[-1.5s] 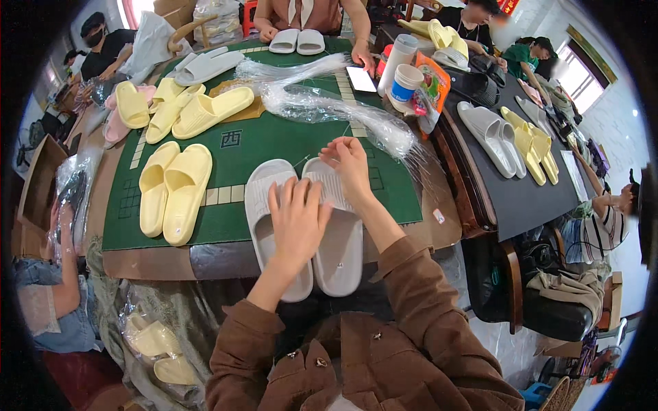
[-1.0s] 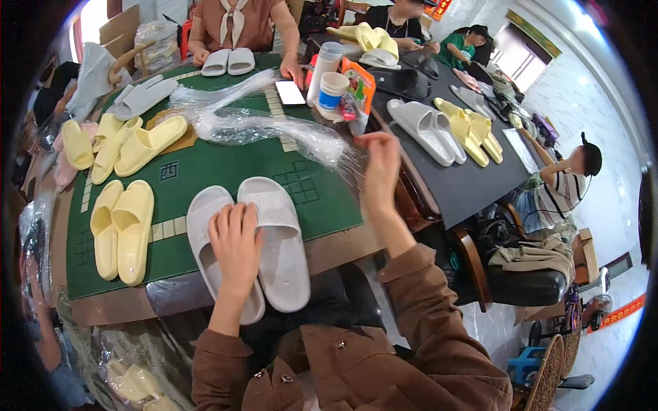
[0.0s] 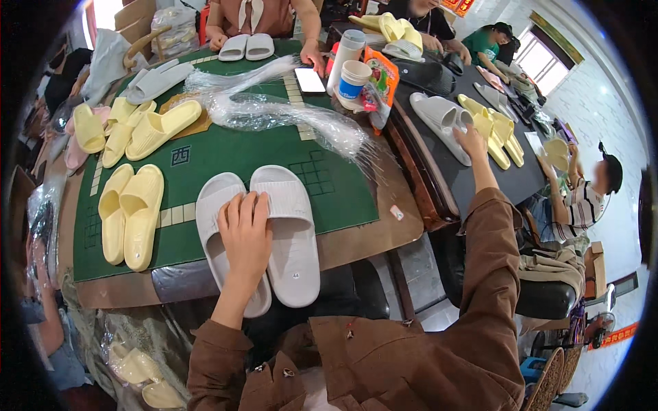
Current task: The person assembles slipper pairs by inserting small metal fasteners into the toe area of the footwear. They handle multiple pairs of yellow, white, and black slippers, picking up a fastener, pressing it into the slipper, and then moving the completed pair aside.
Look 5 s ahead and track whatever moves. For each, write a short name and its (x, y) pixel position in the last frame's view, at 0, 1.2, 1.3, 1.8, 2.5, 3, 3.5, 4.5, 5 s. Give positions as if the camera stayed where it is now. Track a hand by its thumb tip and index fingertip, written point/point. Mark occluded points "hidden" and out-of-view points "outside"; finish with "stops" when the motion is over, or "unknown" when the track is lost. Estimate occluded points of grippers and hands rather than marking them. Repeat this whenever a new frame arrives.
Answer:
pair of light gray slippers: (259, 238) (264, 235) (263, 236) (259, 239) (166, 216) (101, 235) (103, 228) stops
pair of light gray slippers: (445, 125) (459, 162) (459, 163) (450, 165) (318, 229) (269, 218) (254, 221) (275, 225) (275, 226)
pair of yellow slippers: (131, 215) (131, 215) (131, 215) (131, 215) (94, 235) (61, 270) (62, 261) stops
left hand: (262, 224)/(263, 196) (268, 223)/(268, 195) (269, 224)/(270, 196) (282, 270)/(275, 239) (166, 224)/(164, 203) (98, 241)/(96, 226) (239, 199)/(231, 181) (238, 174)/(234, 172) (236, 172)/(233, 166)
right hand: (452, 129)/(465, 124) (466, 150)/(473, 157) (468, 155)/(476, 162) (457, 156)/(462, 157) (327, 221)/(333, 214) (263, 207)/(279, 200) (278, 216)/(274, 195) (245, 159)/(248, 159) (245, 166)/(247, 165)

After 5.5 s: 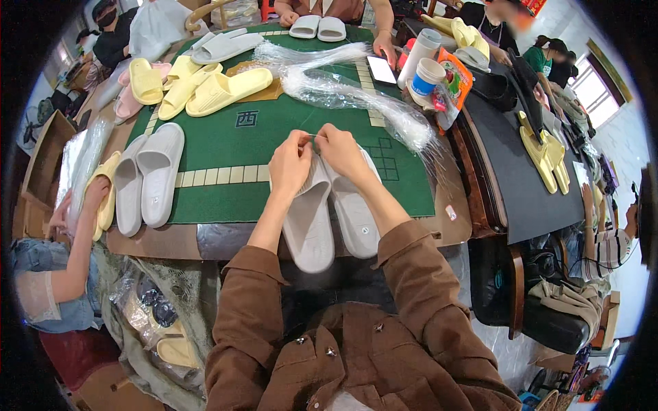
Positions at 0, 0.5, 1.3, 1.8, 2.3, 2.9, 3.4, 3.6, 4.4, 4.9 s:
pair of black slippers: hidden (530, 94) (530, 94) (530, 94) (530, 94) (530, 94) (528, 94) (529, 107) (522, 171) (514, 186)
left hand: (306, 144)/(306, 139) (307, 144)/(306, 141) (309, 138)/(311, 138) (304, 139)/(304, 141) (305, 142)/(304, 142) (307, 144)/(308, 144) (313, 147)/(316, 147) (309, 147)/(311, 147) (309, 147)/(311, 142) (338, 235)/(335, 209)
right hand: (320, 141)/(321, 146) (320, 143)/(325, 145) (338, 124)/(336, 125) (331, 131)/(328, 128) (329, 132)/(328, 131) (505, 132)/(494, 128) (527, 126)/(520, 124) (522, 136)/(521, 140) (523, 219)/(537, 195) (497, 215)/(517, 176)

